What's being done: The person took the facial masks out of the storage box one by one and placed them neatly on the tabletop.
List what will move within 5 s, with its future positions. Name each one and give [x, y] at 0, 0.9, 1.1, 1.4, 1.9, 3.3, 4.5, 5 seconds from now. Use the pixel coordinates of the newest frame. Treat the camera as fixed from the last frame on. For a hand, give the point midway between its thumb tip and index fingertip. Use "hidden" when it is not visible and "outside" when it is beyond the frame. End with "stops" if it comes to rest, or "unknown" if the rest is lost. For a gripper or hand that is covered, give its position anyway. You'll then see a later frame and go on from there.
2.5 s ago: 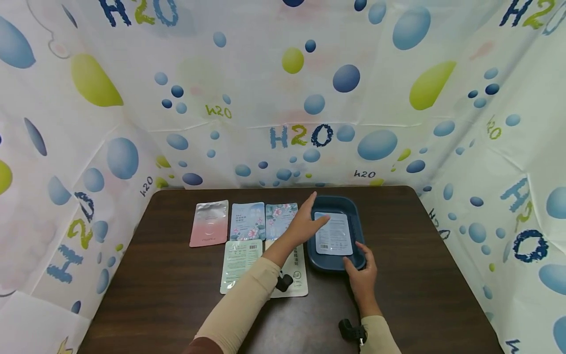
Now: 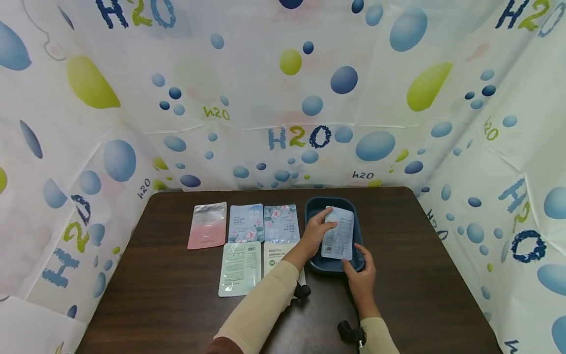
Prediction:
light blue facial mask packet with printed text and barcode: [338, 233] [333, 223] [331, 221] [327, 217] [320, 213] [279, 202] [230, 213] [216, 229]
left hand: [328, 214] [315, 205] [312, 203] [306, 200] [297, 196] [257, 187] [207, 195] [193, 210]

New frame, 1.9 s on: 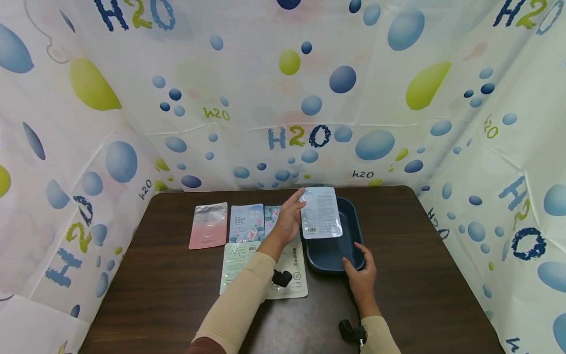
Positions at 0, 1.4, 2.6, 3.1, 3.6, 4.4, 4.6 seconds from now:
light blue facial mask packet with printed text and barcode: [320, 212] [279, 202] [231, 213] [216, 229] [204, 253] [200, 267] [200, 270]
left hand: [297, 195] [257, 186] [207, 195] [193, 210] [186, 232] [188, 258] [190, 262]

